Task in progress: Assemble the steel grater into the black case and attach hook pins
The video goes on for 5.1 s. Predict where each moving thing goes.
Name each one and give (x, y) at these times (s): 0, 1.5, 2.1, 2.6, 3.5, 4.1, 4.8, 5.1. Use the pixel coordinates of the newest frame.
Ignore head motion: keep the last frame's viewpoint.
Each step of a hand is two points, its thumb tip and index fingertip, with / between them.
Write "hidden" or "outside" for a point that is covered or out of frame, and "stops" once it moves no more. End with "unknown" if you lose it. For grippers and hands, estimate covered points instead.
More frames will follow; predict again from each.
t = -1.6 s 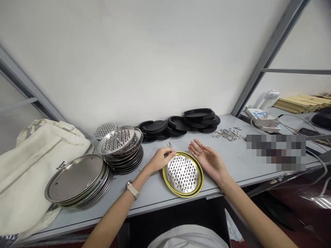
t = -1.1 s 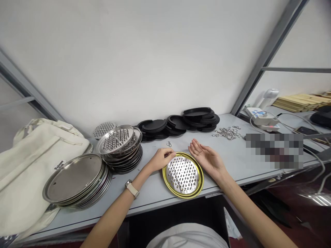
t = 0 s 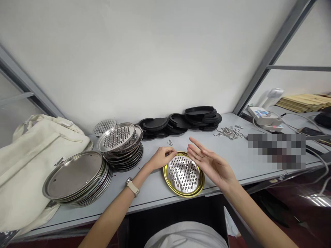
left hand: (177, 152)/(177, 157) (177, 153)/(177, 158) (178, 154)/(177, 159) (182, 165)/(179, 158) (179, 162)/(177, 152) (175, 154)/(176, 149) (131, 128)/(134, 123) (95, 120)/(94, 120)
right hand: (201, 150)/(191, 140) (206, 176)/(189, 158) (197, 146)/(196, 144) (185, 165)/(184, 149) (197, 147)/(190, 142) (204, 145)/(195, 140) (200, 148)/(196, 142) (201, 146)/(197, 142)

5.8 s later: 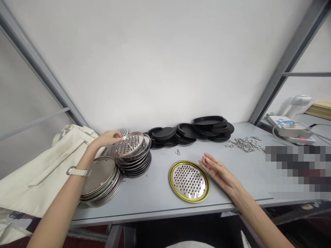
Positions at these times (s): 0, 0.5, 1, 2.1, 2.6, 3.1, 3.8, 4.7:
perforated steel grater lid: (128, 145) (129, 145) (128, 142) (186, 169) (191, 158) (188, 177) (186, 178) (188, 179)
left hand: (125, 139)/(122, 139) (123, 139)/(121, 141) (119, 133)/(117, 135) (166, 147)/(167, 149) (192, 177)/(194, 173) (175, 158)/(174, 163) (175, 164)/(173, 166) (178, 173)/(174, 168)
right hand: (206, 159)/(204, 154) (206, 159)/(205, 154) (206, 160)/(204, 154) (208, 160)/(206, 156) (204, 162)/(198, 158) (202, 165)/(201, 166) (202, 168)/(203, 172) (201, 173)/(202, 168)

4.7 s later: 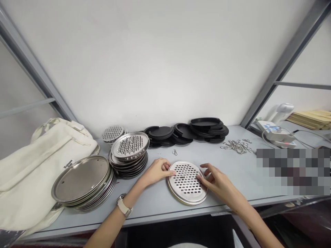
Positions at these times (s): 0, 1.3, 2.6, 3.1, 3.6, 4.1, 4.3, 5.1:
left hand: (177, 174)/(172, 168) (172, 179)/(172, 163) (174, 171)/(171, 171) stops
right hand: (199, 175)/(199, 169) (191, 197)/(196, 174) (196, 168)/(188, 167) (196, 168)/(188, 166) (222, 187)/(195, 178) (227, 200)/(195, 189) (226, 200)/(196, 189) (220, 201)/(197, 184)

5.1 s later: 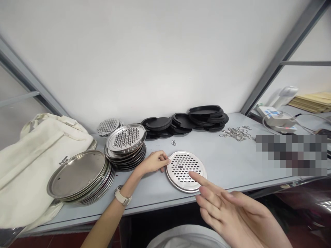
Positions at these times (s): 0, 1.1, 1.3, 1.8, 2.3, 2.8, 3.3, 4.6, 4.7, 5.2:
perforated steel grater lid: (186, 171) (185, 171) (185, 170) (186, 170) (182, 161) (188, 160) (186, 153) (196, 143) stops
left hand: (172, 161)/(168, 161) (173, 162)/(168, 161) (173, 163)/(168, 161) (173, 162)/(167, 161) (170, 151)/(168, 146) (177, 158)/(178, 154) (174, 152)/(175, 154) (168, 133)/(163, 122) (167, 132)/(164, 123) (169, 130)/(165, 125)
right hand: (220, 190)/(196, 174) (192, 158)/(192, 162) (192, 157)/(190, 160) (198, 155)/(197, 152) (198, 153)/(196, 150) (203, 153)/(201, 150) (200, 154)/(194, 149) (209, 146)/(207, 151) stops

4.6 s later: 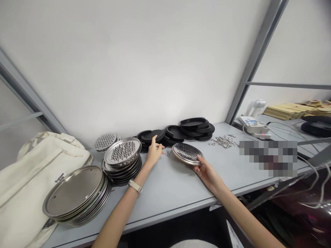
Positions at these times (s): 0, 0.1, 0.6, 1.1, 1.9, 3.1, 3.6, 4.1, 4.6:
perforated steel grater lid: (187, 153) (187, 154) (188, 154) (188, 154) (204, 151) (180, 168) (183, 172) (179, 174) (179, 173)
round black case: (154, 136) (154, 136) (155, 136) (162, 139) (175, 164) (170, 168) (170, 170) (174, 173) (174, 172)
left hand: (162, 145)/(158, 135) (162, 144)/(158, 136) (163, 142)/(159, 138) (161, 150)/(161, 146) (162, 161)/(161, 168) (159, 165)/(159, 161) (159, 164)/(159, 161) (164, 165)/(165, 165) (164, 165)/(164, 164)
right hand: (198, 155)/(197, 160) (198, 155)/(197, 159) (197, 155)/(196, 160) (197, 155)/(197, 159) (212, 156)/(213, 158) (191, 163)/(191, 158) (194, 163)/(191, 159) (188, 162)/(186, 161) (194, 182)/(188, 159)

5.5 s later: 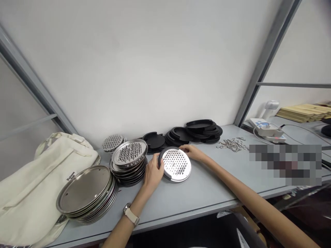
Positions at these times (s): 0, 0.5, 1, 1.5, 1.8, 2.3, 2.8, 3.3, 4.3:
perforated steel grater lid: (176, 165) (177, 166) (184, 174) (184, 176) (182, 174) (181, 172) stops
round black case: (172, 163) (173, 164) (180, 173) (179, 174) (177, 173) stops
metal hook pin: hidden hidden hidden hidden (185, 156) (194, 162) (183, 161) (182, 162) (180, 160)
left hand: (162, 160)/(161, 155) (163, 160)/(163, 155) (168, 166)/(169, 164) (167, 167)/(168, 164) (166, 165)/(167, 163) (171, 159)/(174, 157) (183, 168)/(184, 161) (181, 165)/(185, 163) (178, 161)/(179, 161)
right hand: (180, 153)/(178, 153) (180, 155)/(179, 157) (184, 156)/(177, 151) (180, 156)/(179, 157) (188, 158)/(187, 158) (199, 166)/(200, 166) (187, 164)/(188, 165) (186, 165)/(186, 166) (186, 165)/(185, 164)

